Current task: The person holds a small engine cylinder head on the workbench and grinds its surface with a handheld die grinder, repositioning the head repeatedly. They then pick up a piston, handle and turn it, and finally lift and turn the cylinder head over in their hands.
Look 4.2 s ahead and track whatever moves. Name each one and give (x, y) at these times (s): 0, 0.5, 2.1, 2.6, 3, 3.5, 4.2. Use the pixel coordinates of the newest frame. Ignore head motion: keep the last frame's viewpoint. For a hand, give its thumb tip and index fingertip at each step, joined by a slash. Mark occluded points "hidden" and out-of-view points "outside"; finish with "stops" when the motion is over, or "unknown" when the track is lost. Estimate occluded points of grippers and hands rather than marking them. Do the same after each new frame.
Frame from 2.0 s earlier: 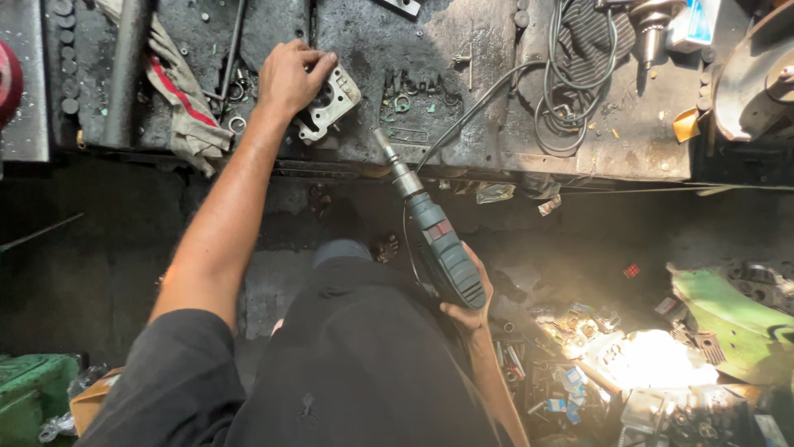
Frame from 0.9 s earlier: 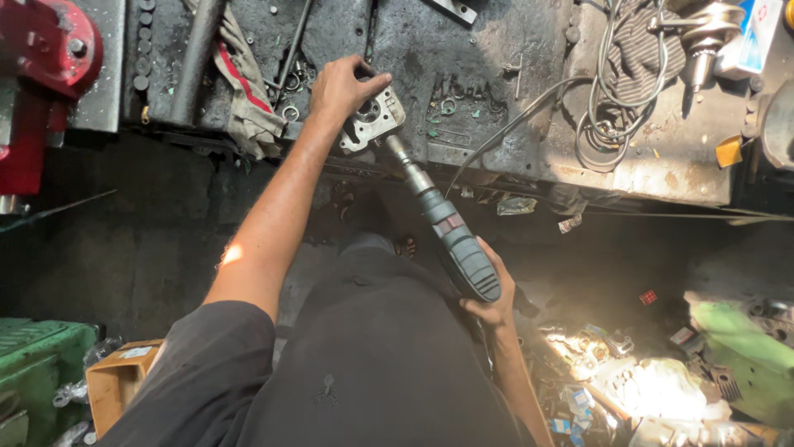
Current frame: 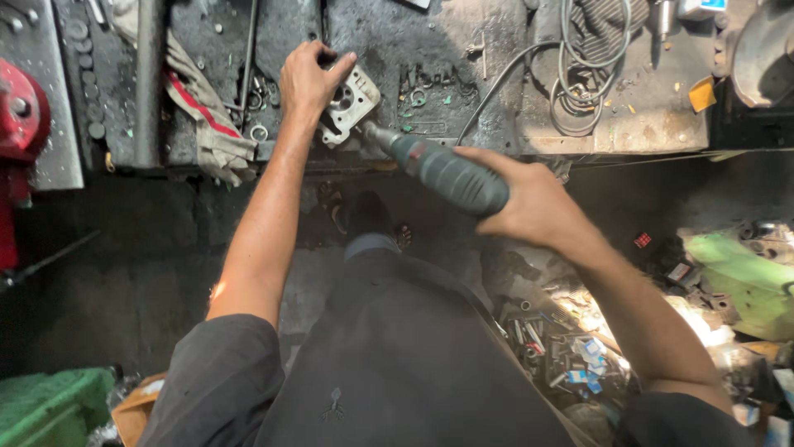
small silver cylinder head: (349, 104) (343, 103) (335, 99) (335, 103) (331, 110) (327, 121) (346, 120)
corded drill grinder with wire brush tip: (432, 165) (460, 221) (440, 236) (414, 200) (399, 220) (456, 237) (454, 220)
left hand: (352, 57)/(329, 56) (350, 59)/(330, 54) (352, 56)/(318, 52) (355, 58)/(332, 53) (358, 68)/(341, 64) (347, 86)/(336, 76) (332, 94)/(314, 89)
right hand: (483, 232)/(463, 155) (487, 294)/(494, 228) (466, 308)/(470, 238) (436, 270)/(433, 204) (451, 274)/(437, 215) (477, 308)/(483, 246) (479, 287)/(479, 226)

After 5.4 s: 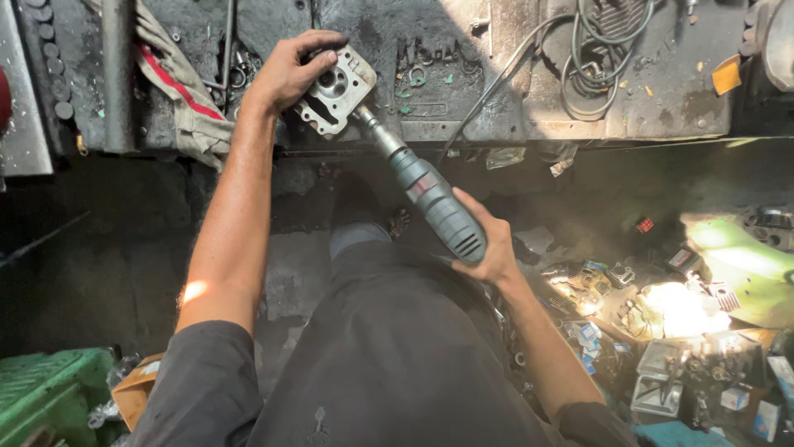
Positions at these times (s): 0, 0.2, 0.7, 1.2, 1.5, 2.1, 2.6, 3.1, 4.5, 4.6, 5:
small silver cylinder head: (336, 89) (333, 87) (329, 82) (329, 90) (332, 91) (334, 89) (325, 87) (320, 86) (316, 95) (321, 97) (329, 101)
corded drill grinder with wire brush tip: (426, 192) (418, 198) (402, 206) (437, 226) (422, 219) (410, 204) (416, 173) (431, 227) (435, 232) (447, 228) (419, 225)
left hand: (335, 59)/(342, 41) (335, 57)/(342, 40) (325, 51)/(331, 33) (338, 63)/(332, 37) (330, 54)/(324, 44) (337, 54)/(329, 44) (330, 48)/(324, 39) (323, 53)/(315, 38) (322, 55)/(313, 48) (323, 56)/(312, 49) (324, 64)/(311, 63)
right hand: (454, 261)/(459, 191) (445, 261)/(448, 195) (420, 269)/(435, 212) (467, 296)/(475, 235) (449, 290)/(458, 230) (443, 277)/(442, 200) (472, 243)/(452, 162) (467, 302)/(468, 231) (479, 299)/(471, 235) (482, 297)/(482, 233) (452, 293)/(457, 232)

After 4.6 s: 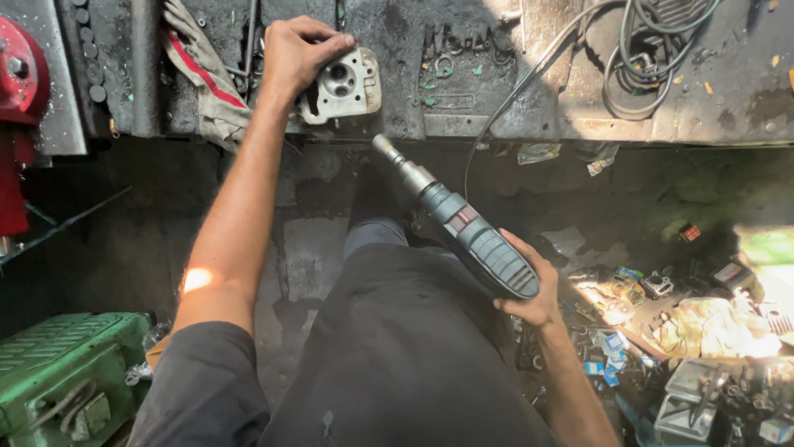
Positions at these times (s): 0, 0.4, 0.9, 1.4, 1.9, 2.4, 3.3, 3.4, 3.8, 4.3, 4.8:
small silver cylinder head: (342, 84) (350, 89) (355, 83) (349, 71) (351, 86) (345, 91) (361, 75) (367, 75) (360, 84) (350, 100) (339, 94)
corded drill grinder with wire brush tip: (465, 227) (437, 222) (461, 176) (448, 177) (420, 200) (416, 216) (506, 188) (505, 189) (417, 118) (387, 96) (387, 97)
left hand: (347, 42)/(336, 34) (347, 50)/(334, 49) (355, 48)/(340, 39) (352, 32)/(338, 27) (357, 50)/(340, 43) (349, 57)/(338, 52) (336, 37)/(324, 38) (342, 62)/(327, 60) (354, 136)/(307, 83) (359, 152)/(316, 80) (355, 152)/(322, 66)
right hand: (497, 302)/(503, 234) (466, 295)/(475, 232) (506, 256)/(495, 178) (485, 249)/(484, 177) (437, 247)/(447, 201) (433, 267)/(440, 223) (541, 274)/(538, 196) (528, 272)/(541, 195) (445, 181)/(439, 116) (422, 174)/(384, 113) (407, 174)/(384, 102)

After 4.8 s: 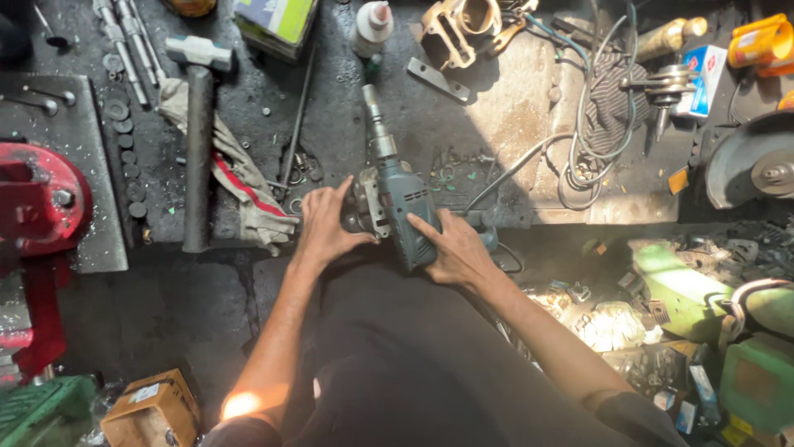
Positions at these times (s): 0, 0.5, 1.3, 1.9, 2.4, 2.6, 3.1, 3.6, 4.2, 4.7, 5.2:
small silver cylinder head: (368, 205) (392, 198) (408, 205) stops
corded drill grinder with wire brush tip: (406, 205) (444, 209) (450, 149) (426, 104) (468, 99) (465, 96) (468, 92) stops
left hand: (374, 243)/(349, 176) (362, 224)/(354, 165) (475, 94)/(464, 100) (447, 57)/(436, 60) (481, 78)/(468, 64) (479, 77)/(464, 68) (486, 75)/(466, 72) (488, 76)/(466, 73) (487, 81)/(467, 71) (485, 81)/(468, 70) (490, 93)/(466, 58)
right hand: (421, 263)/(408, 213) (452, 262)/(447, 231) (457, 195)/(446, 175) (429, 130)/(465, 74) (458, 96)/(486, 50) (450, 94)/(472, 60) (463, 83)/(477, 57) (470, 81)/(480, 50) (472, 85)/(491, 43) (463, 90)/(521, 23) (467, 82)/(535, 26)

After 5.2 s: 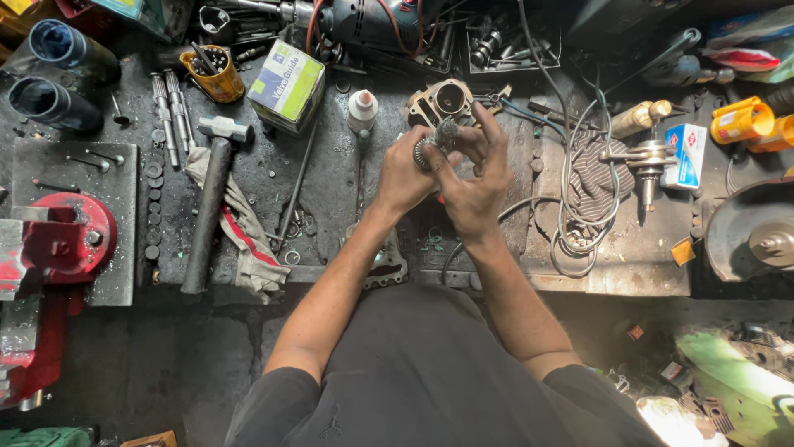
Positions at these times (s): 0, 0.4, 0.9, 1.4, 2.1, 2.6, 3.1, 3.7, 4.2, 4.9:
left hand: (458, 162)/(436, 134) (423, 174)/(429, 137) (441, 169)/(420, 139) (437, 172)/(426, 141) (427, 180)/(429, 138) (442, 174)/(419, 146) (429, 182)/(428, 143) (448, 171)/(418, 146) (431, 179)/(427, 139) (433, 182)/(432, 136)
right hand: (427, 151)/(477, 107) (427, 153)/(484, 110) (428, 155)/(496, 115) (427, 158)/(493, 118) (425, 160)/(495, 111) (433, 159)/(489, 115) (437, 158)/(488, 113) (439, 159)/(483, 121) (439, 155)/(484, 128) (427, 167)/(482, 119)

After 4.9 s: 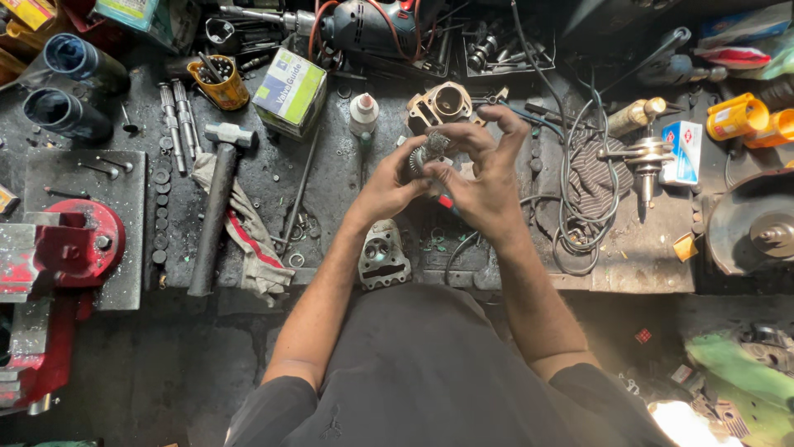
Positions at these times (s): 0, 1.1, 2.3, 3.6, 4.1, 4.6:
left hand: (433, 181)/(432, 137) (445, 166)/(419, 146) (430, 182)/(429, 145) (434, 186)/(434, 145) (433, 182)/(427, 148) (450, 170)/(416, 156)
right hand: (427, 164)/(479, 114) (430, 162)/(478, 139) (445, 155)/(470, 140) (434, 170)/(470, 121) (435, 162)/(485, 136) (437, 163)/(482, 142)

